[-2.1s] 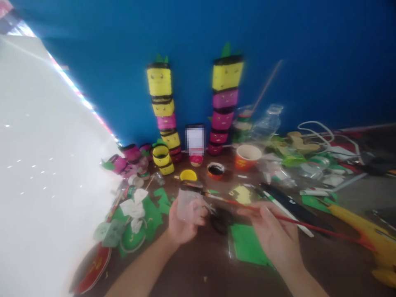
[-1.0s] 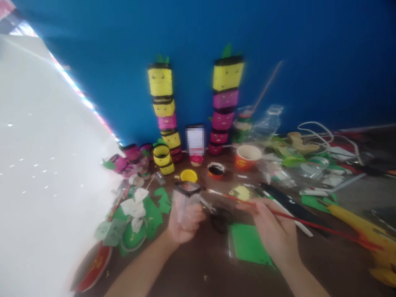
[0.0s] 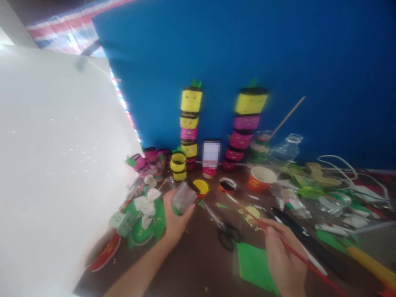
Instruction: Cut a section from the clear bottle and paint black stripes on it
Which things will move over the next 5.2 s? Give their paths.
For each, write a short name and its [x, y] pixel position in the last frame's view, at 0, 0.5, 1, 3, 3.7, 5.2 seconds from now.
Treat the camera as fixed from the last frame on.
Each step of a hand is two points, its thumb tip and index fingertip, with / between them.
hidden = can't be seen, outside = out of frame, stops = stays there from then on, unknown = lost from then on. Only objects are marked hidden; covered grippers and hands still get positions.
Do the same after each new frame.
clear plastic bottle section with black rim: [185, 197] [185, 193] [189, 201] [184, 201] [195, 191] [198, 192]
long red paintbrush: [267, 229] [248, 224] [242, 219] [233, 194] stops
crumpled white tissue: [147, 205] [147, 205] [147, 205] [163, 286] [199, 234] [215, 201]
left hand: [190, 204]/[174, 190] [186, 203]/[172, 192] [194, 211]/[179, 198] [194, 209]/[183, 204] [205, 194]/[190, 193] [211, 196]/[186, 188]
right hand: [267, 228]/[262, 222] [248, 230]/[241, 222] [240, 221]/[233, 209] [182, 276]/[175, 281] [196, 228]/[194, 228] [214, 206]/[208, 189]

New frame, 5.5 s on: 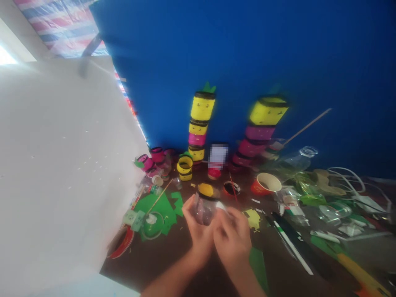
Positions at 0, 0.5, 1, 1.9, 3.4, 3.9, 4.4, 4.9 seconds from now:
crumpled white tissue: [221, 207] [223, 210] [222, 213] [227, 212] [234, 211] [239, 206] [236, 223] [232, 224]
left hand: [220, 212]/[194, 199] [219, 212]/[205, 205] [223, 215]/[207, 208] [220, 217]/[206, 208] [219, 221]/[206, 209] [211, 218]/[210, 204] [191, 208]/[211, 206] [196, 210]/[215, 214]
right hand: [221, 219]/[216, 207] [222, 221]/[216, 210] [220, 224]/[213, 211] [223, 221]/[218, 208] [233, 217]/[225, 204] [237, 214]/[231, 201] [235, 213]/[233, 209] [237, 210]/[234, 211]

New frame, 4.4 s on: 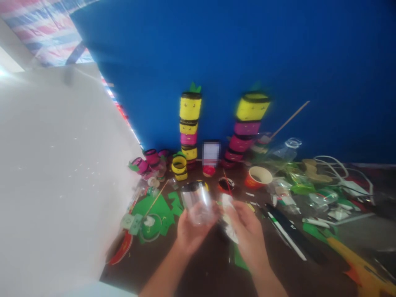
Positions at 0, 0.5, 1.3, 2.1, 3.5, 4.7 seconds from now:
clear plastic bottle section with black rim: [197, 203] [202, 209] [199, 206] [203, 210] [202, 212] [199, 210]
left hand: [185, 207]/[204, 203] [190, 208]/[209, 211] [187, 205]/[206, 211] [202, 222]/[207, 207] [202, 226]/[202, 206] [187, 206]/[203, 208]
right hand: [227, 207]/[226, 204] [229, 205]/[227, 206] [231, 215]/[230, 219] [222, 223]/[214, 216] [223, 219]/[214, 210] [225, 210]/[223, 206]

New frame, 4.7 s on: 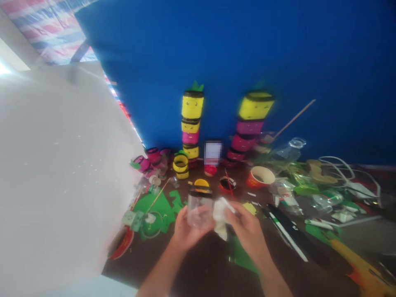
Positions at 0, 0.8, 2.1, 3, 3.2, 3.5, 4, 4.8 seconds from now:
clear plastic bottle section with black rim: [200, 209] [188, 198] [200, 207] [199, 210] [199, 212] [199, 213] [199, 213] [188, 207]
crumpled white tissue: [222, 215] [218, 207] [212, 225] [213, 230] [213, 233] [213, 234] [212, 237] [229, 231]
left hand: [188, 204]/[204, 206] [182, 200]/[191, 196] [208, 227]/[203, 204] [203, 232]/[203, 206] [203, 235]/[204, 206] [202, 237]/[205, 208] [201, 240]/[204, 207] [175, 212]/[195, 206]
right hand: [225, 209]/[224, 205] [226, 212]/[225, 206] [216, 220]/[211, 219] [219, 224]/[210, 214] [220, 226]/[211, 216] [220, 226]/[211, 217] [219, 226]/[212, 213] [232, 215]/[231, 207]

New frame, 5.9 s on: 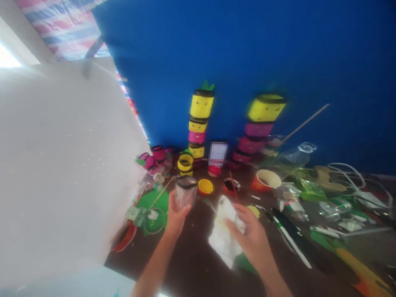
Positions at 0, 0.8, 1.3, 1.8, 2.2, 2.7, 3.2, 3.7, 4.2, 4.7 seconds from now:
clear plastic bottle section with black rim: [186, 192] [188, 197] [190, 197] [192, 197] [201, 198] [203, 202] [210, 207] [214, 210] stops
long red paintbrush: [238, 200] [238, 200] [238, 200] [238, 200] [238, 200] [261, 215] [261, 211] [258, 220] [252, 222] [251, 223]
crumpled white tissue: [226, 231] [213, 239] [166, 246] [129, 217] stops
left hand: [190, 205]/[181, 191] [188, 207]/[184, 203] unknown
right hand: [227, 217]/[231, 206] [220, 229]/[217, 214] [174, 228]/[174, 227] [152, 255]/[141, 252] [267, 211]/[259, 198] [255, 211]/[251, 207] [272, 221]/[276, 221] [274, 225]/[269, 225] [262, 223]/[261, 223] [262, 222]/[261, 222]

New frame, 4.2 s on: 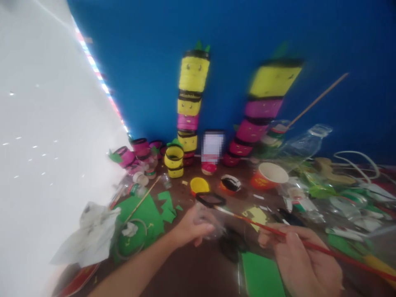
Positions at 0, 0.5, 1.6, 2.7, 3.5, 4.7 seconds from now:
long red paintbrush: [282, 235] [281, 237] [275, 243] hidden [285, 254] [275, 250]
left hand: [214, 228]/[212, 213] [214, 227]/[213, 210] [216, 226]/[210, 212] [212, 223]/[209, 208] [216, 239]/[201, 201] [213, 230]/[196, 201]
right hand: [283, 232]/[279, 231] [283, 232]/[279, 230] [286, 244]/[276, 244] unknown

